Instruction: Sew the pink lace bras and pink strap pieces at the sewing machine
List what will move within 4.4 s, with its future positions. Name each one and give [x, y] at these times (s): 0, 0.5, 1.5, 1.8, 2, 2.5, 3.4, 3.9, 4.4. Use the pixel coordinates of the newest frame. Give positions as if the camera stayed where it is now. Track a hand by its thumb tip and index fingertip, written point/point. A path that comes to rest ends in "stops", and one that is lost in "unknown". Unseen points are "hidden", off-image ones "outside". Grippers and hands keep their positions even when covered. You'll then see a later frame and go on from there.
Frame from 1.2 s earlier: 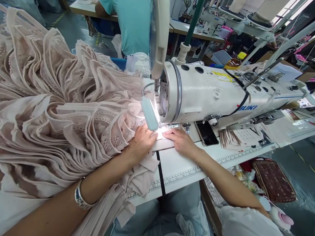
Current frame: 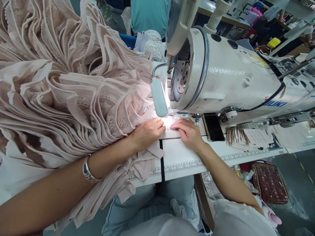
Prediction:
left hand: [163, 128]/[160, 131] [162, 128]/[160, 132] [152, 127]/[163, 126] [159, 126]/[161, 126] [160, 125]/[162, 124] [162, 123]/[166, 115] [163, 124]/[163, 119] [162, 124]/[164, 118] [162, 124]/[161, 121]
right hand: [181, 126]/[170, 129] [180, 128]/[168, 129] [178, 131]/[166, 130] [178, 130]/[166, 127] [178, 130]/[165, 124] [179, 127]/[166, 120] [180, 126]/[169, 121] [180, 129]/[168, 119] [178, 127]/[167, 119]

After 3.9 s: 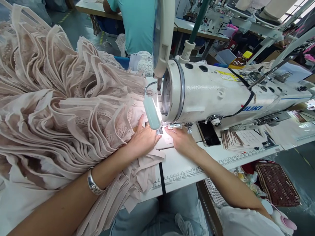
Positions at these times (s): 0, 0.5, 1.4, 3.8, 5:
left hand: [159, 134]/[160, 129] [159, 134]/[158, 131] [159, 134]/[156, 132] [151, 125]/[149, 124] [126, 203]/[120, 212]
right hand: [176, 137]/[164, 129] [174, 135]/[164, 129] [172, 135]/[163, 128] [195, 114]/[193, 116] [171, 142]/[171, 149]

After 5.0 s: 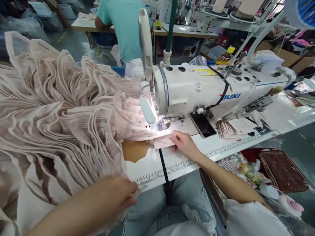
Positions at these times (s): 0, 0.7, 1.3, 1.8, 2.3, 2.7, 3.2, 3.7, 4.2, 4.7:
pink lace bra: [123, 121] [124, 121] [122, 120] [124, 120] [125, 118] [128, 121] stops
small pink strap piece: hidden hidden [240, 123] [174, 130] [168, 134] [164, 133] [166, 134] [166, 134] [162, 133] [166, 132]
left hand: [134, 192]/[129, 200] [145, 150]/[158, 143] [150, 135]/[150, 139] [147, 144]/[161, 142] [155, 140]/[159, 134] [153, 140]/[159, 132] [157, 144]/[165, 136] [156, 142]/[164, 134] [156, 139]/[158, 140] [160, 140]/[166, 133]
right hand: [169, 137]/[170, 143] [177, 146]/[170, 142] [242, 122]/[237, 124] [174, 131]/[174, 130] [174, 133]/[171, 135] [166, 130]/[167, 133] [167, 129]/[167, 132] [166, 129]/[166, 133] [167, 133]/[160, 131] [175, 131]/[162, 128]

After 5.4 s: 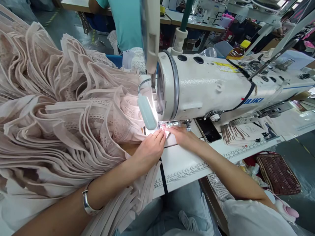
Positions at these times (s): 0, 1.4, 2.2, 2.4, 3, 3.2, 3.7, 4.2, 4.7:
pink lace bra: [122, 119] [123, 120] [123, 119] [123, 120] [121, 123] [120, 123] [121, 121] [125, 117] [128, 115]
small pink strap piece: [166, 134] [162, 133] [163, 133] [163, 133] [162, 133] [162, 134] [161, 132] [161, 129] [165, 127]
left hand: [158, 142]/[165, 134] [152, 134]/[156, 133] [157, 137]/[157, 139] [158, 138]/[159, 140] [153, 139]/[159, 137] [153, 138]/[158, 137] [153, 136]/[158, 135] [155, 131]/[159, 131] [154, 128]/[158, 126]
right hand: [172, 133]/[160, 128] [175, 135]/[162, 134] [175, 132]/[165, 135] [175, 132]/[164, 135] [175, 137]/[163, 139] [175, 137]/[162, 139] [175, 136]/[162, 136] [175, 135]/[161, 130] [174, 133]/[163, 129]

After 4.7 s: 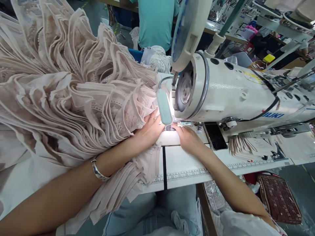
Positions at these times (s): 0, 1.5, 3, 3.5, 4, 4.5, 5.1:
pink lace bra: hidden hidden [113, 112] [114, 113] [115, 110] [120, 104] [122, 104]
left hand: [163, 125]/[166, 124] [165, 128]/[167, 125] [145, 146]/[143, 146] [142, 164]/[144, 166] [142, 149]/[145, 153] [151, 136]/[153, 132] [149, 135]/[158, 131]
right hand: [181, 133]/[171, 128] [178, 133]/[170, 126] [167, 142]/[168, 143] [164, 146]/[162, 148] [167, 141]/[164, 139] [253, 145]/[258, 142] [254, 147]/[253, 143]

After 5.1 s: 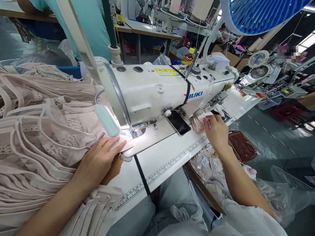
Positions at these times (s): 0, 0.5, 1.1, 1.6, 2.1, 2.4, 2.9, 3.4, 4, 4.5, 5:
pink lace bra: [62, 134] [61, 135] [64, 132] [79, 130] [86, 132] [87, 131] [87, 131] [88, 132] [87, 133] [85, 134] [83, 134]
small pink strap piece: [205, 118] [206, 117] [199, 130] [148, 135] [144, 139] [144, 141] [145, 140] [141, 140] [141, 142] [140, 140] [141, 138]
left hand: [115, 152]/[124, 143] [116, 153]/[126, 143] [118, 151]/[127, 141] [130, 150]/[137, 140] [129, 152]/[135, 141] [128, 152]/[136, 141] [128, 152]/[137, 141] [127, 149]/[137, 140] [134, 152]/[140, 142] [137, 149]/[141, 145] [133, 147]/[140, 138]
right hand: [206, 121]/[205, 118] [206, 122]/[203, 120] [205, 120]/[200, 121] [149, 138]/[149, 133] [151, 133]/[148, 132] [151, 140]/[149, 140] [156, 137]/[154, 141] [142, 135]/[142, 139] [142, 136]/[140, 139] [144, 139]/[136, 138] [153, 136]/[136, 135]

